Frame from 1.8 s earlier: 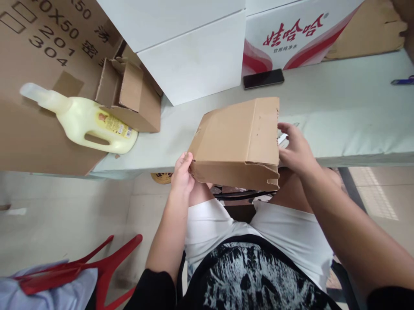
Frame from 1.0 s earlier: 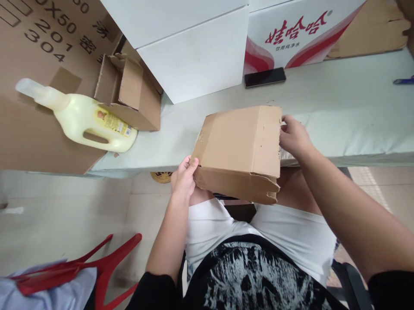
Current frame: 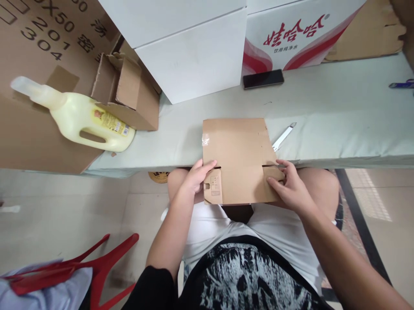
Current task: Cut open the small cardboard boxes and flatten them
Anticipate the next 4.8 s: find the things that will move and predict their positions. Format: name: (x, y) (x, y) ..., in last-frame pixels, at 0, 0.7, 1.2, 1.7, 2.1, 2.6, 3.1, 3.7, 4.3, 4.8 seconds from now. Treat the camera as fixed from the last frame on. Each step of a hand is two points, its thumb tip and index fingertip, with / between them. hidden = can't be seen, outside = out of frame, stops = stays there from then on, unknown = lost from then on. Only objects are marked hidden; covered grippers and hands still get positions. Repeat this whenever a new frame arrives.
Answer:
small brown cardboard box: (239, 162) (311, 120) outside (405, 29) (367, 24) stops
small cardboard box with clear tape: (127, 93) (127, 93) (127, 93) (127, 93) (127, 93) (127, 93) (132, 100) (189, 127) (219, 122) (232, 123)
left hand: (219, 161)/(214, 161) (254, 145)/(249, 144) (235, 148)/(235, 142) (236, 152)/(235, 142) (236, 149)/(237, 143) (154, 140)/(152, 131) (129, 114)/(129, 106) (197, 149)/(208, 146) (227, 153)/(226, 148) (221, 96)/(219, 84)
right hand: (266, 177)/(275, 162) (274, 177)/(270, 177) (371, 117)/(376, 117) unknown

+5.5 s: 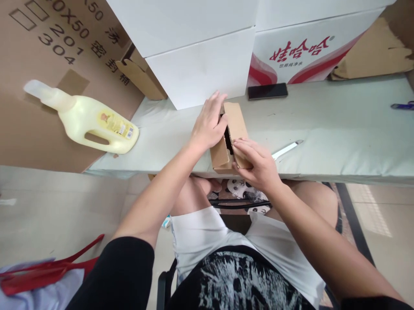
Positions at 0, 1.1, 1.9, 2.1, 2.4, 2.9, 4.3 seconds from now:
small cardboard box with clear tape: (230, 136) (227, 136) (222, 136) (241, 136) (246, 142) (249, 140) (242, 139)
white utility knife: (286, 150) (286, 150) (286, 150) (286, 150) (286, 150) (286, 150) (317, 161)
left hand: (226, 114)/(230, 100) (238, 169)/(240, 146) (187, 157)/(199, 147) (217, 166)/(225, 163) (238, 186)/(242, 185) (242, 159)/(243, 142) (242, 155)/(237, 132)
right hand: (234, 163)/(230, 148) (243, 168)/(239, 156) (247, 171)/(254, 145) (246, 168)/(246, 145) (250, 163)/(250, 145) (248, 165)/(248, 146) (302, 144)/(285, 141)

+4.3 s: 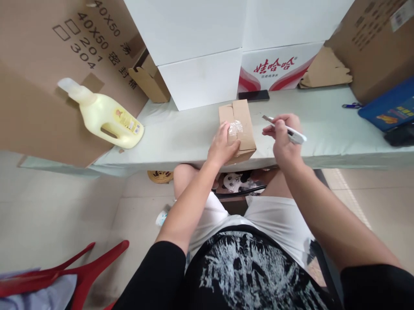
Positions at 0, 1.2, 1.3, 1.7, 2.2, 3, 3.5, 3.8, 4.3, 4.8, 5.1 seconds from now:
white utility knife: (287, 130) (253, 142) (254, 143) (256, 140) (256, 141) (258, 141) (260, 142) (262, 143) (263, 143) (264, 144) (261, 141)
left hand: (237, 141)/(232, 123) (241, 143)/(235, 129) (240, 144)/(235, 130) (237, 144)/(234, 129) (237, 147)/(233, 130) (237, 146)/(234, 130) (237, 146)/(234, 130) (237, 147)/(233, 130) (237, 147)/(233, 130) (237, 147)/(233, 130) (241, 149)/(233, 130)
right hand: (277, 120)/(267, 123) (243, 136)/(242, 132) (243, 136)/(242, 132) (244, 134)/(242, 131) (243, 134)/(242, 133) (244, 136)/(242, 137) stops

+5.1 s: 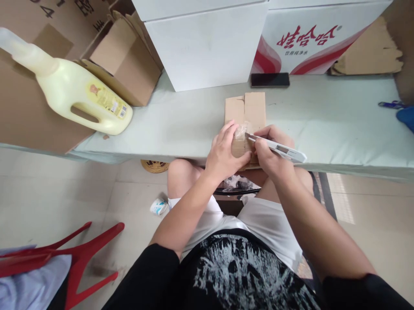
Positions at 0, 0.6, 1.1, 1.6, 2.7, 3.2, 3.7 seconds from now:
small cardboard box with clear tape: (245, 129) (245, 128) (245, 129) (244, 128) (247, 127) (226, 129) (228, 140)
left hand: (248, 152)/(242, 126) (243, 150)/(243, 124) (244, 150)/(243, 125) (243, 150)/(240, 126) (249, 152)/(241, 124) (202, 141)/(195, 124) (190, 161)/(184, 146)

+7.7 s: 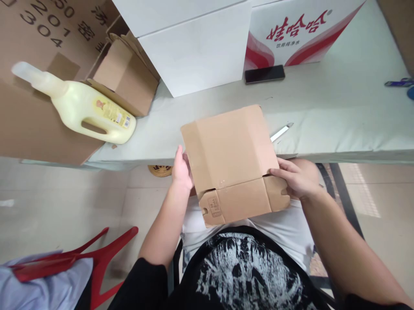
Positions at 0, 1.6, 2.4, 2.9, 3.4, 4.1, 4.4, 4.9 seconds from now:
small cardboard box with clear tape: (234, 164) (350, 6) stops
narrow brown cardboard box: (125, 76) (125, 76) (125, 76) (134, 77) (154, 96) (199, 90) (199, 92) (234, 112)
right hand: (267, 170)/(261, 163) (323, 97)/(326, 94) (268, 136)/(268, 132) (268, 136)/(267, 132) (268, 136)/(267, 132) (268, 135)/(268, 131) (269, 135)/(269, 131) (273, 136)/(271, 133)

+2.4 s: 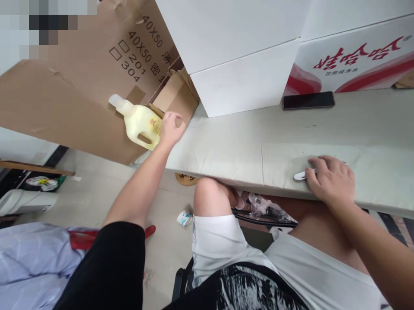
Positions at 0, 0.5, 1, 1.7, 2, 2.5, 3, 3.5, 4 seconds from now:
narrow brown cardboard box: (176, 100) (182, 101) (196, 119) (237, 119) (237, 119) (272, 145) (273, 148) (279, 141) (280, 138)
left hand: (185, 126)/(183, 120) (172, 107)/(170, 103) (200, 115)/(200, 112) (229, 133)/(220, 116) (232, 143)/(226, 132) (242, 163)/(235, 159) (235, 159)/(232, 162) (234, 151)/(241, 132) (256, 135)/(251, 125)
right hand: (308, 168)/(308, 162) (307, 168)/(306, 162) (307, 167)/(307, 161) (308, 167)/(308, 161) (309, 166)/(309, 161) (315, 168)/(312, 163) (311, 150)/(300, 126) (316, 143)/(318, 154) (314, 146)/(316, 137)

